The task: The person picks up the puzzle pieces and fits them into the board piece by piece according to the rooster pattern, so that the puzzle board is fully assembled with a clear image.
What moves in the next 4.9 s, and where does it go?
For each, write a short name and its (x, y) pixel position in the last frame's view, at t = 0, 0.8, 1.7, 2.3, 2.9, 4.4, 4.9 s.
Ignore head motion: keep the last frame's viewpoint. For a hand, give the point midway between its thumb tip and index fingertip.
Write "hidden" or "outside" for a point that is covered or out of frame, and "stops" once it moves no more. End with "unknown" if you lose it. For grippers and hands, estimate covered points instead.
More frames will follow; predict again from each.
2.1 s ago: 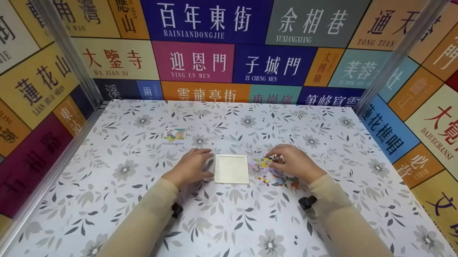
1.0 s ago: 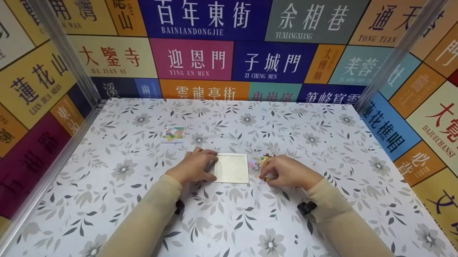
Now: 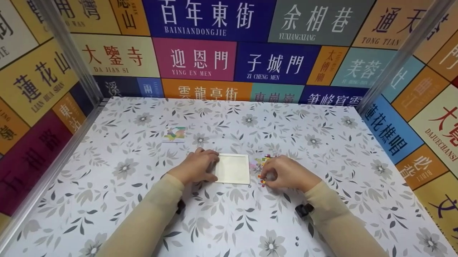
yellow, red and pink puzzle piece: (262, 181) (252, 172) (231, 165) (223, 160) stops
right hand: (268, 177) (257, 169) (237, 162) (231, 159) (228, 156) (259, 165) (270, 167)

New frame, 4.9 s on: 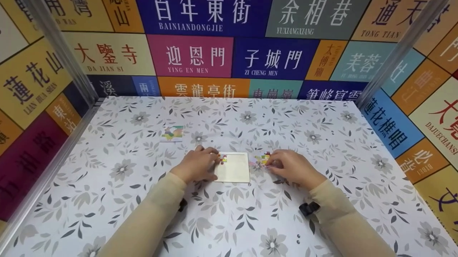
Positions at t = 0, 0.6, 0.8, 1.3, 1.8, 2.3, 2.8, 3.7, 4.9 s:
blue and red puzzle piece: hidden (279, 179) (279, 179) (279, 179) (273, 174) (264, 167) (256, 162) (238, 159) (231, 159)
right hand: (270, 165) (284, 172) (285, 176) (286, 177) (279, 172) (270, 165) (263, 161) (245, 157) (238, 158)

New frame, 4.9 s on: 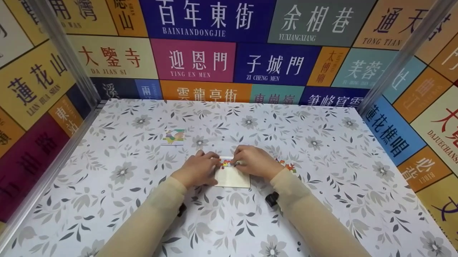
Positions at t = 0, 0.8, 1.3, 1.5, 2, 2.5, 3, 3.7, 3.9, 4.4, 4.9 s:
right hand: (238, 162) (247, 165) (255, 167) (258, 167) (269, 165) (279, 168) (287, 171) (299, 178) stops

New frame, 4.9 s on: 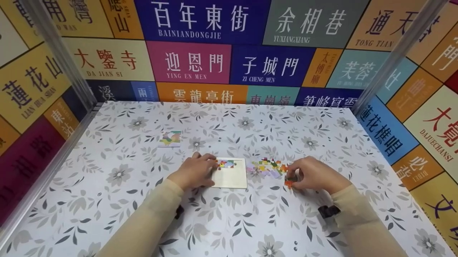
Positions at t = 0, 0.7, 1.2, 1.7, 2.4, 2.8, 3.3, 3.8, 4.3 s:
green and orange puzzle piece: (290, 181) (286, 177) (281, 174) (275, 170) (262, 167) (251, 167) (241, 165) (239, 165) (237, 165)
right hand: (295, 179) (289, 175) (284, 173) (278, 169) (266, 165) (255, 164) (246, 162) stops

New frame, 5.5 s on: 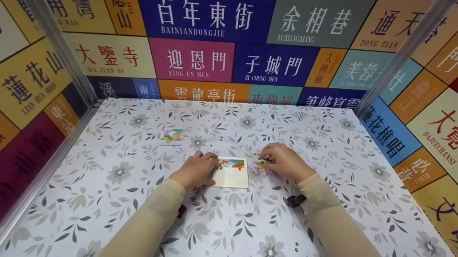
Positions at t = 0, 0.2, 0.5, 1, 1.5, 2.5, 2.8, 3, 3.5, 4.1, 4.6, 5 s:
lime and brown puzzle piece: (266, 161) (267, 160) (268, 161) (268, 161) (266, 161) (260, 164) (253, 166) (245, 168) (230, 171) (221, 171) stops
right hand: (267, 159) (270, 157) (272, 158) (271, 160) (270, 159) (266, 162) (258, 164) (252, 166) (237, 168) (228, 169) stops

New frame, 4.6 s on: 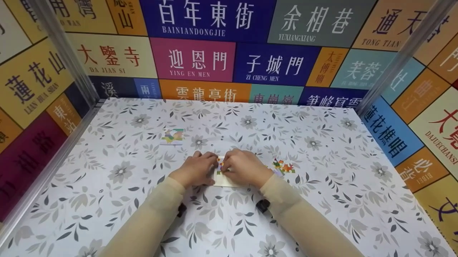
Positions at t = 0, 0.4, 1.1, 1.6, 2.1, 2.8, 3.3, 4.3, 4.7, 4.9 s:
dark green and yellow puzzle piece: (278, 163) (278, 163) hidden hidden hidden (278, 164) (278, 164) (275, 162) (269, 163) (266, 165)
right hand: (227, 169) (229, 170) (244, 165) (257, 163) (268, 159) (281, 158) (283, 158) (280, 159) (275, 161) (272, 162)

